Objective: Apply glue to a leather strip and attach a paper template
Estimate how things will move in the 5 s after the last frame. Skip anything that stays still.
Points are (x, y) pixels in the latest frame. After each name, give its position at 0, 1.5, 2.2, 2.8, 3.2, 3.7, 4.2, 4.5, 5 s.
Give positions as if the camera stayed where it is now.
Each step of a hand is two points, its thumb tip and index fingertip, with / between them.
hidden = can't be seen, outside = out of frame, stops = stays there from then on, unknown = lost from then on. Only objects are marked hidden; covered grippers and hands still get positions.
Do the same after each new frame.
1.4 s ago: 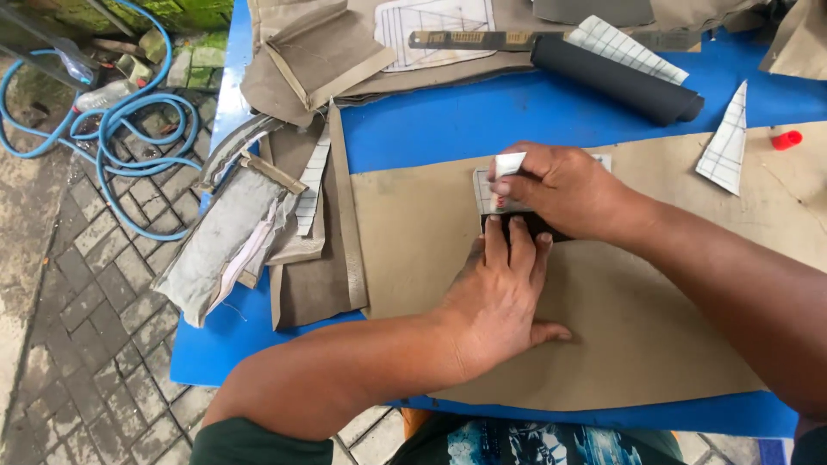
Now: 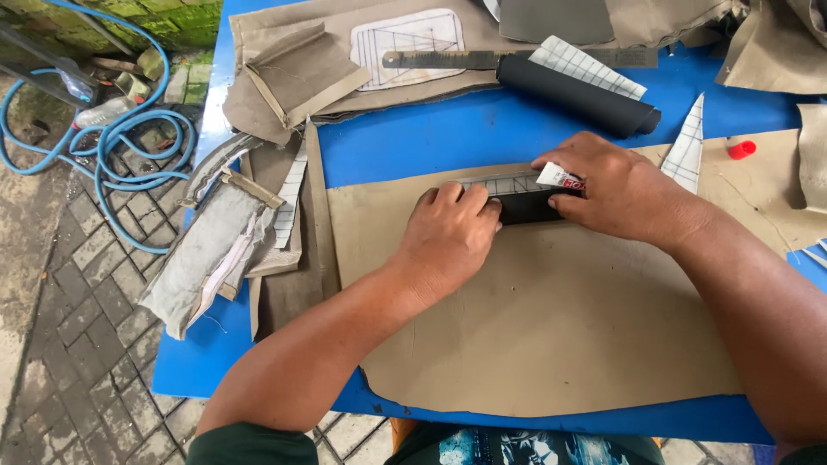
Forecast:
white glue tube: (562, 178) (551, 182) (579, 188) (576, 159) (584, 166) (573, 234) (566, 184) (599, 139) (539, 319)
black leather piece with white grid backing: (517, 203) (520, 206) (521, 208) (520, 209) (525, 209) (520, 228) (519, 271) (544, 256) (505, 228)
left hand: (492, 210)/(481, 222) (471, 209)/(492, 217) (464, 212)/(482, 233) (494, 209)/(517, 204) (507, 204)/(523, 201) (482, 210)/(496, 192) (514, 351)/(516, 356) (548, 348)/(549, 353) (480, 337)/(491, 296)
right hand: (560, 202)/(536, 167) (540, 201)/(537, 189) (558, 206)/(561, 199) (581, 175)/(561, 161) (588, 181)/(569, 171) (547, 265)/(544, 242) (548, 203)/(562, 143) (565, 145)/(574, 143) (558, 349)/(544, 323)

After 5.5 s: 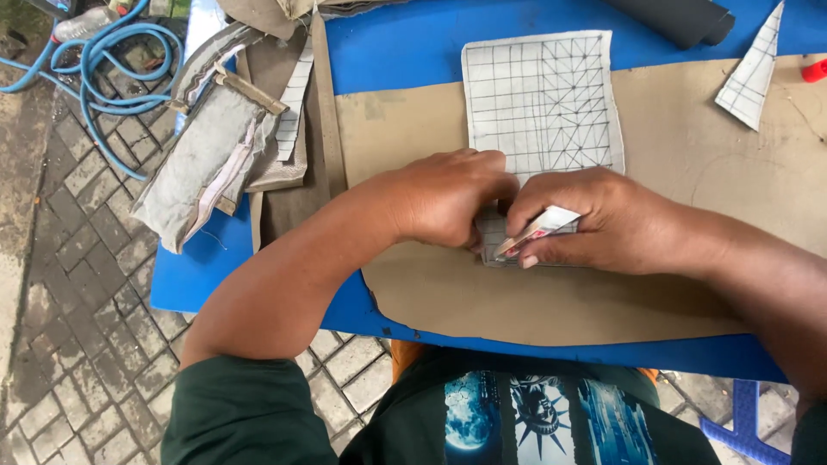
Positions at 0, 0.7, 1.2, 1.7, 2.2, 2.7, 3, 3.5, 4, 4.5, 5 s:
white glue tube: (538, 230) (581, 233) (628, 176) (598, 231) (605, 199) (607, 199) (615, 197) (631, 196) (628, 198) (659, 150) (582, 199)
left hand: (479, 246)/(507, 216) (484, 260)/(496, 213) (515, 282)/(507, 230) (513, 230)/(509, 231) (496, 209)/(505, 215) (586, 342)/(559, 248) (578, 317)/(545, 232) (558, 349)/(549, 234) (540, 336)/(543, 231) (544, 354)/(559, 249) (549, 358)/(562, 249)
right hand: (525, 265)/(510, 238) (568, 255)/(558, 253) (609, 198)/(601, 207) (600, 287)/(580, 240) (587, 226)/(589, 203) (593, 224)/(606, 208) (597, 225)/(607, 211) (608, 239)/(619, 215) (607, 239)/(618, 218) (641, 187)/(625, 162) (551, 213)/(548, 183)

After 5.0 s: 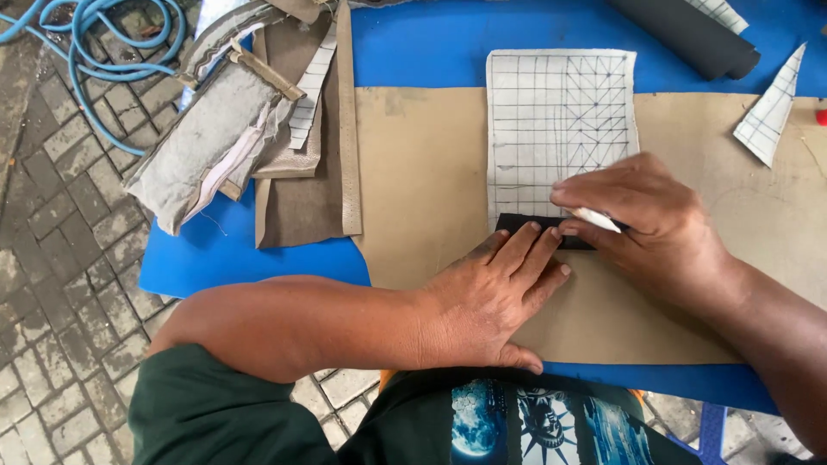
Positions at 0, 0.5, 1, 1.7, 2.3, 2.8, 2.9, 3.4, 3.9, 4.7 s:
white glue tube: (593, 217) (570, 216) (650, 208) (625, 181) (644, 152) (554, 181) (554, 180) (629, 163) (633, 193) (613, 181)
black leather piece with white grid backing: (562, 149) (562, 150) (563, 148) (558, 133) (563, 129) (562, 130) (563, 128) (568, 131) (565, 130) (561, 114)
left hand: (542, 371)/(565, 264) (543, 375)/(565, 265) (524, 240)/(552, 228) (567, 249)/(587, 212) (560, 282)/(573, 205) (557, 319)/(578, 208) (557, 318)/(575, 212) (563, 311)/(573, 216) (540, 229)/(561, 185) (509, 155)/(528, 157)
right hand: (560, 228)/(562, 198) (566, 236)/(543, 201) (629, 240)/(620, 212) (597, 202)/(614, 172) (620, 159)/(616, 120) (565, 199)/(543, 165) (568, 198)/(544, 161) (641, 161)/(605, 154) (611, 236)/(609, 196) (617, 169)/(603, 157)

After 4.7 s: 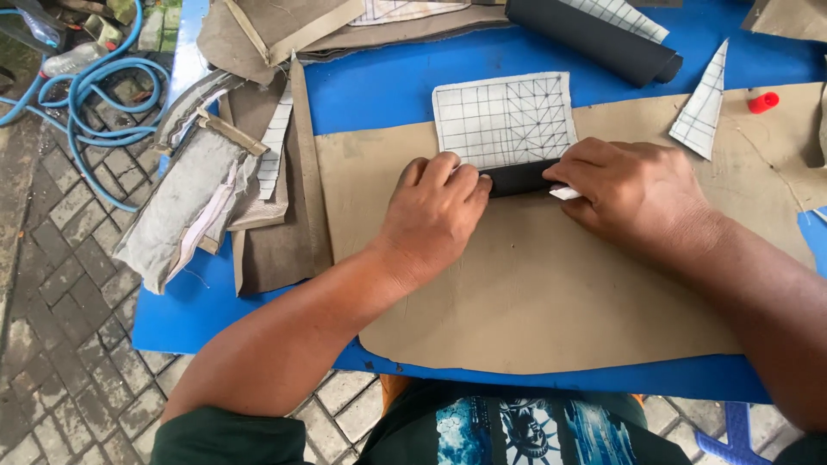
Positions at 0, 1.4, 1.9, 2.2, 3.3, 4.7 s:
white glue tube: (566, 192) (548, 176) (569, 192) (643, 186) (588, 183) (529, 141)
black leather piece with white grid backing: (505, 138) (526, 188) (527, 186) (529, 187) (525, 175) (515, 177)
left hand: (462, 182)/(480, 182) (537, 343)/(528, 242) (538, 343)/(530, 243) (508, 266)/(518, 223) (532, 288)/(527, 210) (533, 298)/(528, 212)
right hand: (568, 181)/(553, 172) (539, 185)/(531, 164) (562, 202)/(554, 195) (631, 209)/(626, 171) (581, 204)/(585, 169) (526, 157)/(525, 134)

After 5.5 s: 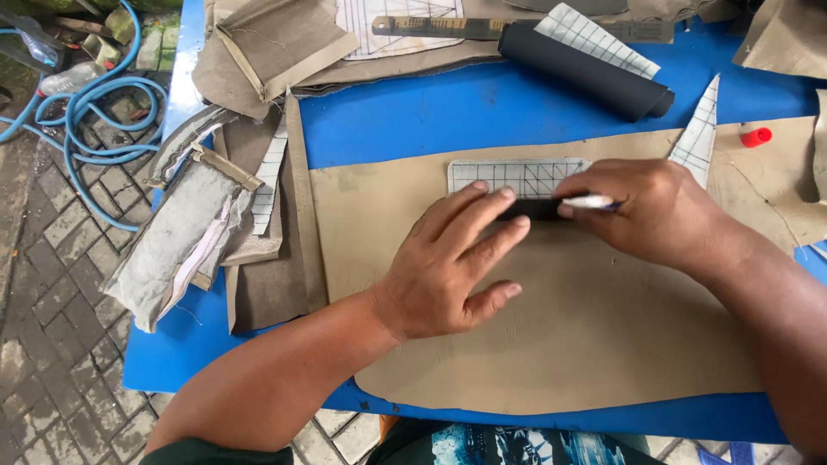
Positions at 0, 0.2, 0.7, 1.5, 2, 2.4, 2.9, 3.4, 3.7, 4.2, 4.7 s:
white glue tube: (591, 201) (570, 187) (563, 236) (497, 176) (568, 176) (579, 204) (582, 174) (592, 178) (602, 139) (626, 139) (602, 175)
black leather piece with white grid backing: (523, 191) (518, 189) (513, 213) (514, 229) (516, 225) (516, 220) (526, 207) (544, 196) (543, 194) (538, 199) (533, 202)
left hand: (518, 286)/(522, 222) (514, 297)/(510, 220) (526, 316)/(525, 237) (523, 327)/(514, 245) (525, 326)/(516, 245) (502, 282)/(515, 232) (483, 202)/(482, 206) (502, 207)/(532, 193) (515, 214)/(519, 210) (496, 235)/(528, 205) (497, 235)/(526, 205)
right hand: (563, 208)/(558, 192) (557, 189)/(546, 173) (567, 230)/(541, 216) (488, 195)/(481, 146) (560, 200)/(558, 180) (559, 242)/(539, 173) (549, 204)/(549, 162) (563, 182)/(560, 174) (580, 157)/(587, 129) (575, 172)/(589, 147) (566, 184)/(569, 168)

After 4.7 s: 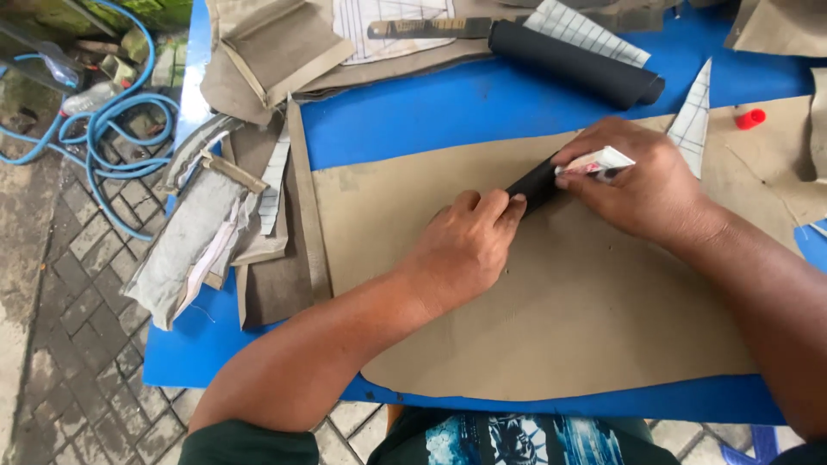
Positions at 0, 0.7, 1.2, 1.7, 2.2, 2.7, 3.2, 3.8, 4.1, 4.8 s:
white glue tube: (594, 163) (579, 175) (568, 179) (566, 202) (577, 198) (572, 201) (636, 145) (603, 141) (547, 260) (522, 244)
black leather piece with white grid backing: (527, 192) (518, 197) (509, 203) (502, 197) (505, 192) (506, 191) (514, 248) (516, 158) (513, 163) (491, 182)
left hand: (494, 225)/(520, 195) (504, 233)/(505, 223) (482, 218)/(492, 202) (497, 226)/(509, 186) (501, 224)/(507, 174) (498, 209)/(507, 177) (468, 200)/(495, 165) (499, 268)/(503, 232) (469, 255)/(464, 260) (449, 295)/(464, 267)
right hand: (559, 173)/(562, 158) (543, 195)/(547, 174) (531, 194)/(537, 171) (528, 214)/(529, 196) (536, 208)/(538, 195) (524, 235)/(538, 197) (579, 145)/(603, 104) (569, 147)/(593, 84) (541, 300)/(533, 262) (520, 270)/(504, 235)

